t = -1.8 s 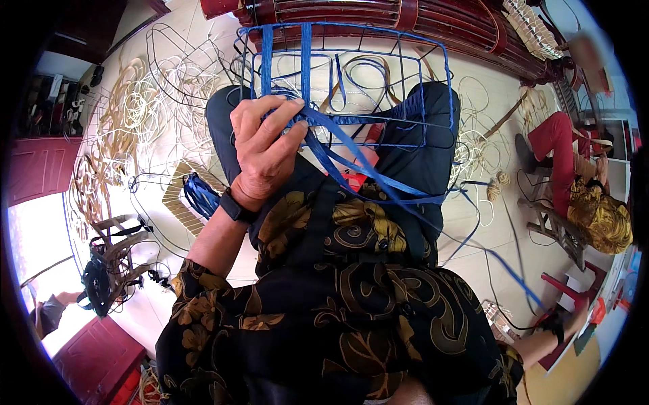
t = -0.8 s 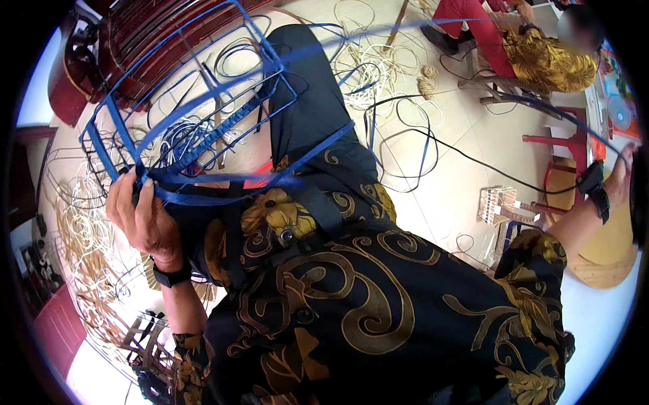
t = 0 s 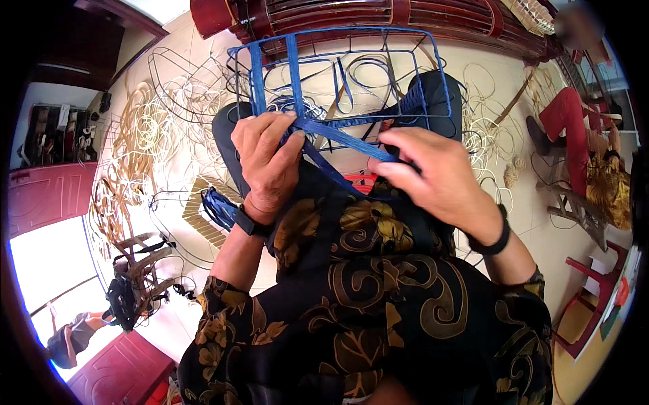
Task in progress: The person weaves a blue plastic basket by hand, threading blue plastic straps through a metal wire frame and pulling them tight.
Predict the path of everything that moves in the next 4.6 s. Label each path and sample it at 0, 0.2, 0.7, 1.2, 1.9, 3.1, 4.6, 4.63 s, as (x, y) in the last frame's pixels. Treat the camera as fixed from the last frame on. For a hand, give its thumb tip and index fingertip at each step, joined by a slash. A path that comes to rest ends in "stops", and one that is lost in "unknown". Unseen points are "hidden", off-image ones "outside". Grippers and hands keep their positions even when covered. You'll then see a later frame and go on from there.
long blue plastic strap: (355, 145) (353, 138) (373, 217) (342, 202) (336, 194) (355, 198) (378, 165) (378, 165)
left hand: (299, 139)/(301, 134) (301, 142)/(305, 135) (314, 177)/(322, 166) (318, 189)/(325, 177) (271, 142)/(265, 129) (292, 131)/(306, 116) (300, 121)/(304, 120) (301, 121)/(304, 119)
right hand: (390, 167)/(392, 144) (393, 159)/(392, 155) (552, 160)/(550, 154) (307, 145)/(311, 157) (310, 153)/(326, 164) (339, 153)/(348, 153) (315, 109)/(324, 113) (316, 108)/(327, 111)

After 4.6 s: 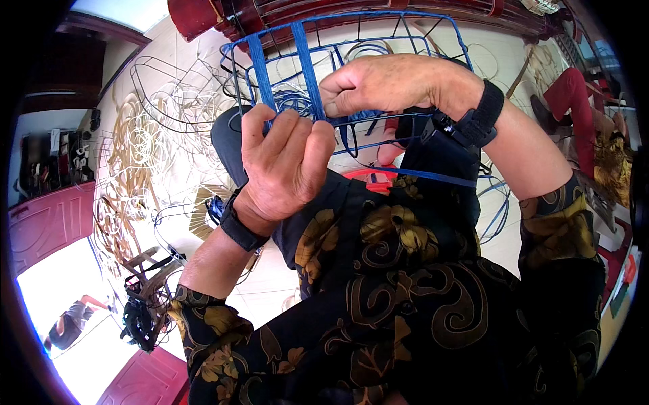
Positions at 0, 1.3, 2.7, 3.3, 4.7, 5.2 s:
long blue plastic strap: (406, 174) (368, 164) (447, 180) (436, 200) (458, 188) (455, 188)
left hand: (315, 130)/(320, 130) (311, 135)/(325, 120) (327, 156)/(348, 147) (333, 157)/(350, 151) (326, 161)/(341, 155) (330, 162)/(346, 155)
right hand: (331, 114)/(342, 115) (357, 123)/(357, 125) unknown

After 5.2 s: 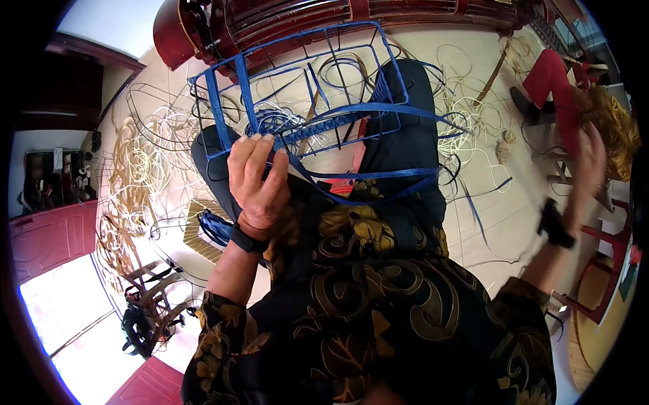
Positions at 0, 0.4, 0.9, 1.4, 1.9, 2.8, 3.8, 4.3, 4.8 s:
blue wire basket frame: (302, 93) (304, 87) (304, 91) (300, 91) (299, 95) (296, 97) (295, 97) (289, 95) (289, 95)
long blue plastic strap: (396, 174) (391, 171) (413, 171) (358, 166) (412, 186) (383, 164) (302, 156) stops
left hand: (276, 161)/(284, 152) (276, 155)/(284, 147) (281, 155)/(287, 148) (279, 158)/(284, 150) (282, 159)/(286, 152) (281, 159)/(286, 153) (287, 159)/(292, 152) (272, 167)/(275, 154) (250, 151)/(246, 150)
right hand: (571, 130)/(579, 117) (390, 106)/(387, 92) (617, 206)/(623, 202) (359, 115)/(359, 103) unknown

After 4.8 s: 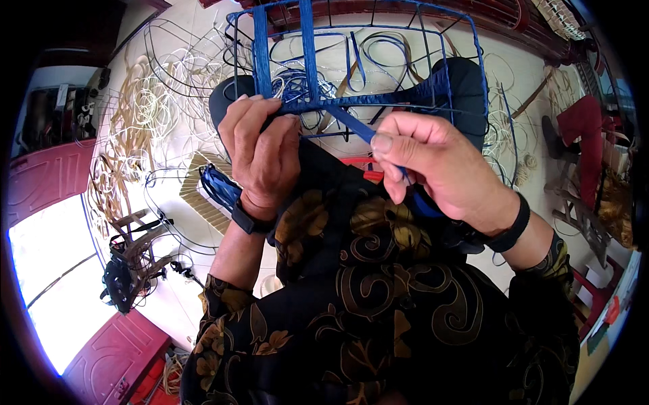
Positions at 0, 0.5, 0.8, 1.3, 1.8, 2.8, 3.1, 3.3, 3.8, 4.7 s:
blue wire basket frame: (357, 63) (351, 72) (343, 79) (357, 72) (364, 74) (363, 72) (363, 66) (367, 60) stops
long blue plastic strap: (373, 140) (426, 162) (427, 165) (367, 152) (357, 142) (347, 144) (396, 176) (403, 174) (409, 170) (405, 167)
left hand: (291, 117)/(289, 116) (285, 150)/(294, 143) (294, 186)/(298, 177) (264, 112)/(275, 98) (305, 93)/(320, 88) (317, 105)/(326, 94) (323, 94)/(325, 88) (324, 95)/(324, 89) (322, 97)/(328, 85) (318, 94)/(322, 77)
right hand: (378, 137)/(383, 163) (384, 70)/(401, 108) (382, 75)/(397, 109) (365, 155)/(372, 171) (357, 141)/(370, 148) (351, 153)/(372, 158) (370, 77)/(378, 79) (341, 71)/(338, 77) (341, 84)/(337, 96) (341, 75)/(352, 65)

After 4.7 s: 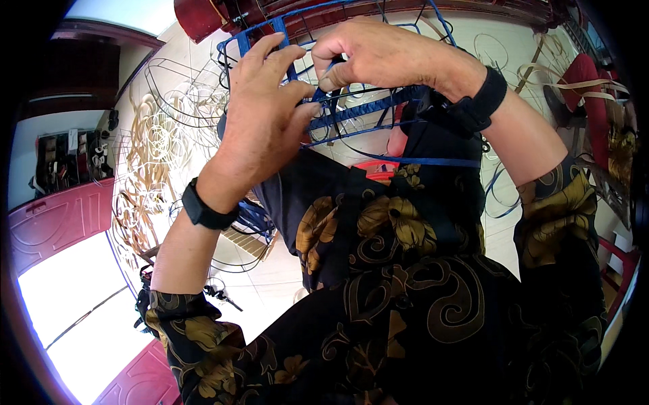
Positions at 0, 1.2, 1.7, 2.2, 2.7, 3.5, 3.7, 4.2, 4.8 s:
long blue plastic strap: (401, 160) (347, 117) (346, 141) (394, 157) (402, 158) (431, 159) (424, 165) (377, 163) (390, 177)
left hand: (307, 107)/(308, 92) (306, 108)/(316, 103) (314, 113)/(312, 111) (310, 105)/(313, 102) (308, 106)/(316, 102) (306, 107)/(304, 111) (308, 106)/(306, 109) (305, 111)/(311, 105) (308, 113)/(316, 106)
right hand: (324, 86)/(334, 75) (358, 134)/(353, 131) (367, 158)/(356, 147) (364, 168)/(353, 152) (431, 161)/(438, 156) (570, 275)/(573, 250) (545, 247)/(545, 216) (350, 131)/(351, 106) (339, 136)/(349, 114)

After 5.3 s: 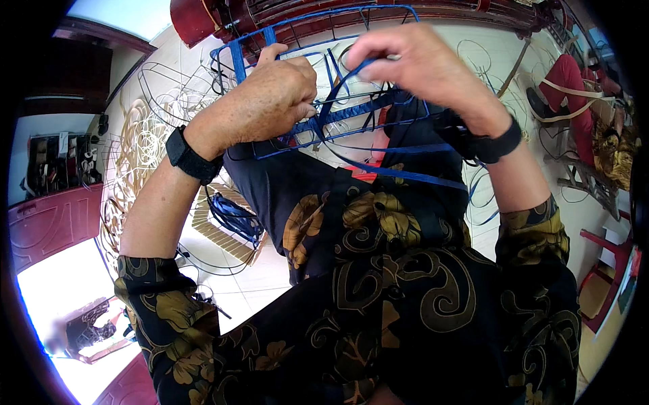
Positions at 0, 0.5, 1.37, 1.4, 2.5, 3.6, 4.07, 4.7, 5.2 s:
long blue plastic strap: (370, 167) (414, 171) (425, 157) (424, 155) (420, 151) (424, 147) (406, 148) (430, 145) (420, 149)
right hand: (363, 71)/(348, 64) (624, 222)/(628, 220) (627, 205)/(633, 200) unknown

